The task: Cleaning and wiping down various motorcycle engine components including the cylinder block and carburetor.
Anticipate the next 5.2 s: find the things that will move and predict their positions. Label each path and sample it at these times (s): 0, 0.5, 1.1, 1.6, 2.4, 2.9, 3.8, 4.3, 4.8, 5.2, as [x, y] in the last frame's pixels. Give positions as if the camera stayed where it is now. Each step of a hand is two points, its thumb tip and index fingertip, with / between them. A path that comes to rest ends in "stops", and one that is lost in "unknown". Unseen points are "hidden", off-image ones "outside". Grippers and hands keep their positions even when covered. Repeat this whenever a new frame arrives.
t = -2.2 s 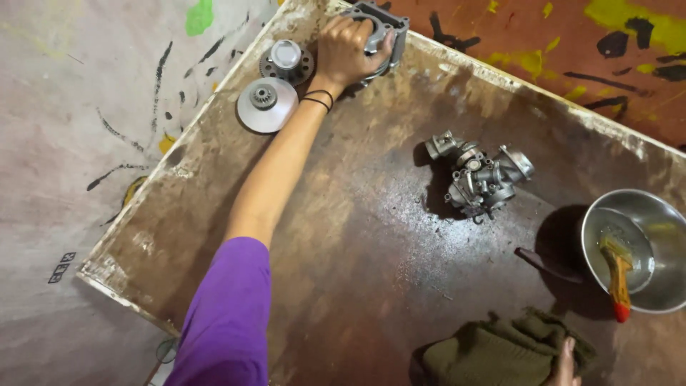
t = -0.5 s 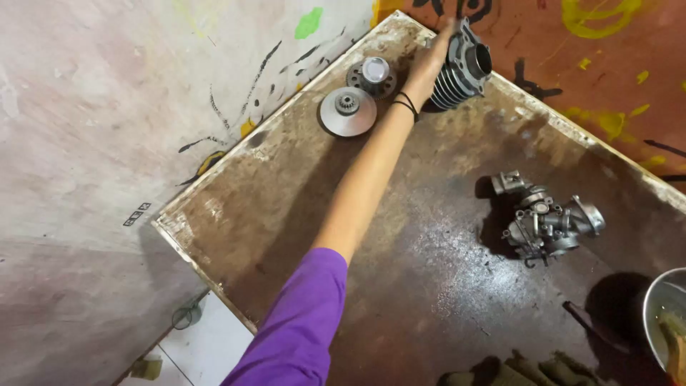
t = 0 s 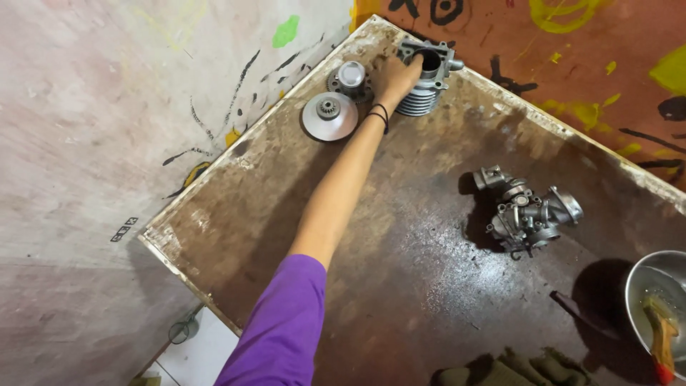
finned metal cylinder block: [424, 79] [422, 95] stops
metal carburetor: [526, 213] [526, 213] [552, 277] [530, 264] [529, 259] [535, 264] [534, 271] [528, 273] [541, 275] [529, 277]
olive green cloth: hidden hidden [555, 360] [485, 348] [499, 339] [499, 343] [486, 357] [487, 360] [497, 361] [486, 359]
left hand: [423, 56]/[403, 77] [520, 242]/[546, 170] [515, 308]/[564, 248] [500, 278]/[539, 269] [513, 309]/[549, 265] [508, 246]/[546, 215] [565, 223]/[561, 240] [560, 215]/[557, 239] [568, 211]/[575, 242] [565, 226]/[562, 245]

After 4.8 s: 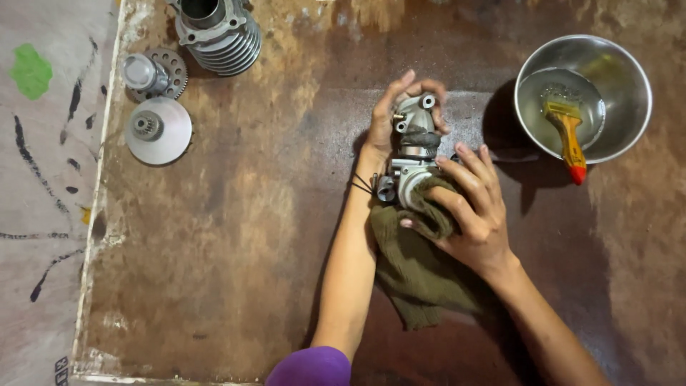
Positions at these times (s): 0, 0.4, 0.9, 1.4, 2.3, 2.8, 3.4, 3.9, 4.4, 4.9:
metal carburetor: [416, 155] [414, 161] [417, 159] [412, 157] [422, 152] [428, 152] [429, 141] [424, 148] [419, 144] [426, 146]
olive green cloth: [420, 257] [417, 258] [422, 250] [455, 216] [435, 230] [513, 272] [474, 259] [425, 269] [402, 258] [416, 274]
left hand: [410, 73]/[436, 97] [423, 86]/[431, 106] [426, 86]/[433, 104] [422, 83]/[430, 99] [424, 82]/[432, 99] [421, 79]/[428, 94] [413, 77]/[424, 90] stops
right hand: [409, 216]/[433, 189] [429, 216]/[435, 205] [467, 185]/[470, 181] [483, 197]/[477, 192] [458, 208]/[464, 215] [495, 247]/[535, 234] [406, 230]/[422, 203] [442, 240]/[414, 231] [406, 236]/[419, 205] [446, 238]/[433, 227]

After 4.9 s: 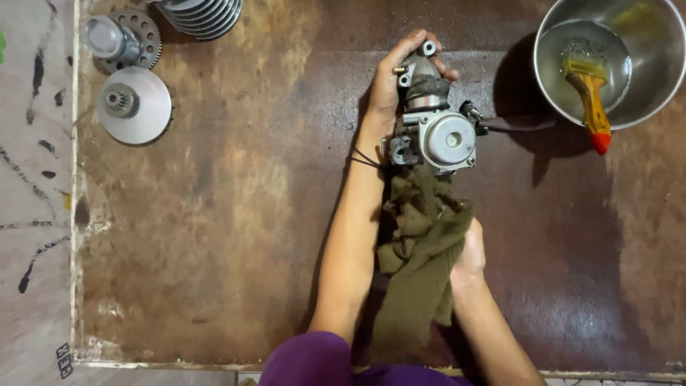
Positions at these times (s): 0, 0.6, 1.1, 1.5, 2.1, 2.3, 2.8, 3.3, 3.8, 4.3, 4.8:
metal carburetor: [433, 115] [424, 117] [434, 112] [434, 114] [433, 112] [425, 108] [407, 126] [406, 135] [404, 132] [404, 126] [406, 124]
olive green cloth: [420, 252] [401, 233] [404, 235] [418, 250] [437, 233] [468, 149] [441, 156] [433, 152] [420, 127] [416, 147] [441, 117]
right hand: [452, 215]/[438, 203] [411, 209]/[425, 182] [414, 205]/[432, 180] [436, 208]/[435, 180] [463, 230]/[472, 205] [446, 189]/[446, 161] [426, 124]/[435, 109] [426, 142]/[428, 121] [399, 157]/[396, 125] [391, 126]/[407, 126] [431, 160]/[434, 150]

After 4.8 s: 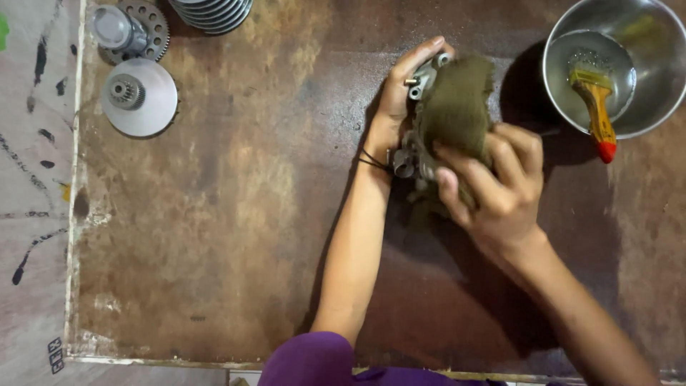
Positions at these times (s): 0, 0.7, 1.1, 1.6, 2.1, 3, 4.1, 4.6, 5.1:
metal carburetor: [416, 129] [432, 126] [438, 125] [438, 124] [434, 131] [429, 128] [441, 126] [434, 122] [428, 114]
olive green cloth: [456, 123] [462, 181] [481, 181] [474, 201] [465, 218] [472, 144] [491, 283] [489, 185] [465, 155]
right hand: [444, 166]/[447, 156] [464, 228]/[455, 181] [470, 215]/[473, 175] [449, 211]/[483, 173] [448, 226]/[467, 202] [500, 139]/[492, 105] [504, 271]/[525, 247] [459, 175]/[493, 148] [433, 179]/[446, 134]

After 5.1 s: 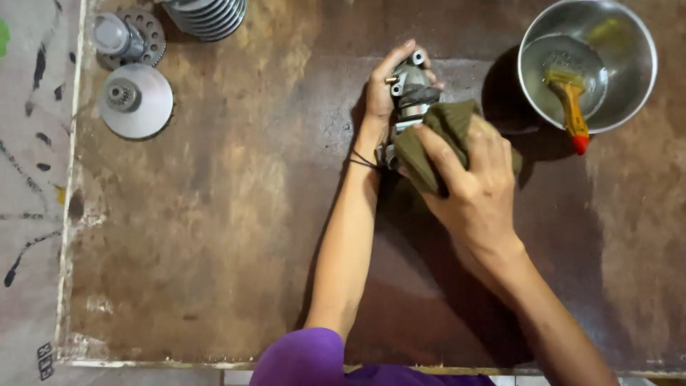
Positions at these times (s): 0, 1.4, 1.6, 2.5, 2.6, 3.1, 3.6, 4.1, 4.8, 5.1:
metal carburetor: [413, 110] [433, 111] [433, 113] [430, 114] [432, 114] [431, 124] [432, 120] [426, 124] [434, 122] [434, 121]
olive green cloth: [445, 145] [449, 195] [445, 192] [422, 194] [421, 195] [411, 198] [418, 219] [405, 203] [419, 208] [419, 200]
left hand: [409, 38]/[422, 54] [405, 36]/[419, 52] [405, 37]/[419, 51] [403, 38]/[420, 54] [406, 38]/[421, 52] [424, 42]/[435, 62] [415, 36]/[428, 56] stops
right hand: [416, 169]/[426, 124] [419, 241]/[412, 200] [407, 241]/[403, 199] [403, 232]/[393, 186] [402, 233]/[392, 189] [392, 234]/[380, 187] [396, 253]/[404, 199] [383, 237]/[391, 178] [392, 229]/[424, 187] [391, 217]/[421, 177]

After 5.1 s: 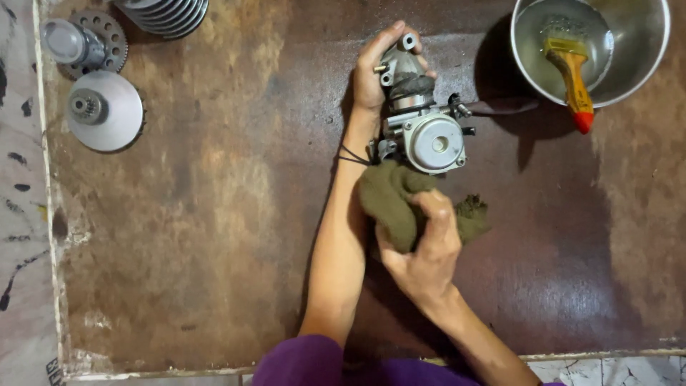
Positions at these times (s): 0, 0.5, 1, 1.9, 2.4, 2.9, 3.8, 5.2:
metal carburetor: [420, 113] [422, 111] [428, 106] [423, 107] [423, 105] [414, 118] [407, 128] [400, 146]
olive green cloth: [405, 204] [395, 194] [406, 193] [400, 195] [459, 206] [448, 197] [516, 171] [449, 120]
left hand: [393, 24]/[412, 44] [395, 23]/[412, 44] [396, 23]/[413, 40] [391, 24]/[412, 41] [392, 21]/[409, 40] [388, 26]/[411, 47] [416, 87]/[411, 88] [424, 154]/[424, 91]
right hand: [378, 223]/[405, 181] [371, 221]/[395, 162] [389, 208]/[407, 161] [382, 209]/[402, 159] [471, 216]/[485, 178] [450, 172]/[460, 158] [568, 182]/[548, 144] [479, 39]/[476, 32]

